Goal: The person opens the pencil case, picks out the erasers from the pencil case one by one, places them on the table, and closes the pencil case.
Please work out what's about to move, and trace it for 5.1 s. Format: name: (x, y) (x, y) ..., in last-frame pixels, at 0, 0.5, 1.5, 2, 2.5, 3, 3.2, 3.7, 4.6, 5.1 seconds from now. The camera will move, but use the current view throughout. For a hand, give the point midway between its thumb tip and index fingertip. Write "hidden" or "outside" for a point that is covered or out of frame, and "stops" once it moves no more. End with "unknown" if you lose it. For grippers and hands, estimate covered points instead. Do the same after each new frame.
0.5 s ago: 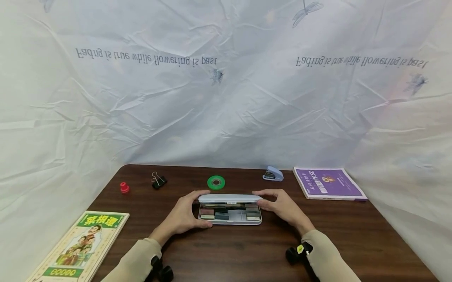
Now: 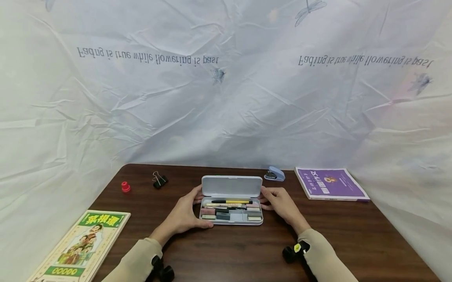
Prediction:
pink eraser: (252, 205) (252, 205) (252, 205) (251, 205) (252, 199) (280, 186) (295, 187) (304, 202) (304, 210) (306, 209)
right hand: (261, 193) (261, 194) (252, 204) (249, 206) (252, 202) (283, 188) (298, 190) (306, 204) (303, 208) (287, 184)

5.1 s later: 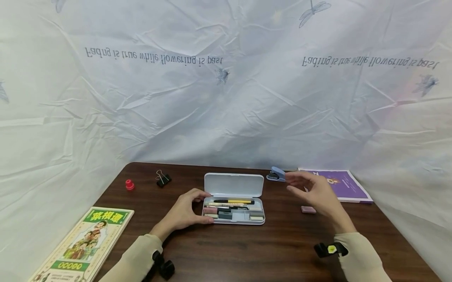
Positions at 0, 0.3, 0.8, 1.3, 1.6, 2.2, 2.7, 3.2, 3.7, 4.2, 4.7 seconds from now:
white eraser: (255, 208) (255, 208) (255, 208) (255, 208) (253, 208) (254, 207) (261, 193) (295, 186) (312, 206) (310, 221) (311, 224)
right hand: (289, 184) (273, 181) (259, 193) (255, 207) (254, 210) (254, 210) (262, 196) (298, 189) (315, 211) (314, 225) (313, 226)

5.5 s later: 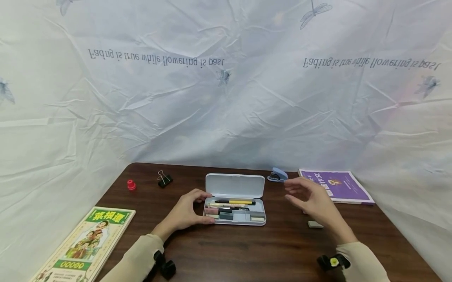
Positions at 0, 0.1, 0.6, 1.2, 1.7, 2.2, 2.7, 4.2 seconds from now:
gray eraser: (257, 215) (257, 215) (257, 215) (256, 214) (259, 207) (278, 190) (284, 197) (285, 209)
right hand: (288, 192) (282, 191) (261, 201) (256, 218) (262, 208) (283, 193) (288, 199) (282, 198)

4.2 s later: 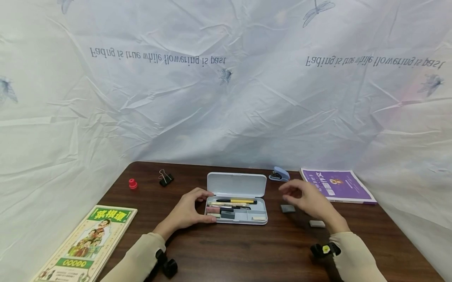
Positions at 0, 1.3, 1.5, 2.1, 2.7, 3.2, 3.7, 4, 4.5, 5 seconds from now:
cream white eraser: (259, 218) (257, 217) (257, 217) (257, 217) (274, 194) (291, 196) (292, 218) (293, 222) stops
right hand: (284, 197) (258, 222) (258, 222) (257, 220) (277, 197) (294, 200) (295, 220) (294, 225) (292, 219) (283, 181)

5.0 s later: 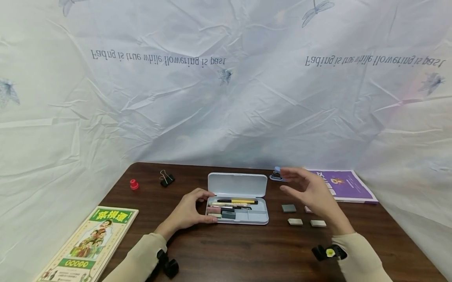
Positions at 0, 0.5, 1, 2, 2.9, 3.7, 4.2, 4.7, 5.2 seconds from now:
black eraser: (227, 210) (227, 210) (227, 210) (227, 209) (229, 205) (304, 204) (319, 232) (321, 238) (322, 239)
right hand: (284, 181) (265, 172) (243, 177) (228, 211) (232, 206) (309, 206) (325, 236) (323, 245) (307, 216)

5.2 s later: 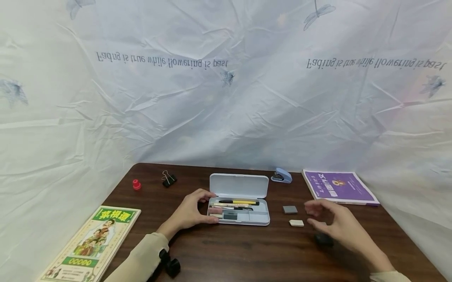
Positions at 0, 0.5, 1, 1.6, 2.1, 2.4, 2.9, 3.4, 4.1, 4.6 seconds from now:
dark teal-gray eraser: (230, 215) (230, 215) (230, 215) (229, 215) (241, 203) (267, 195) (311, 193) (328, 228) (331, 260) (329, 259)
right hand: (308, 217) (270, 191) (236, 192) (228, 217) (242, 205) (270, 198) (316, 197) (331, 234) (331, 267) (329, 256)

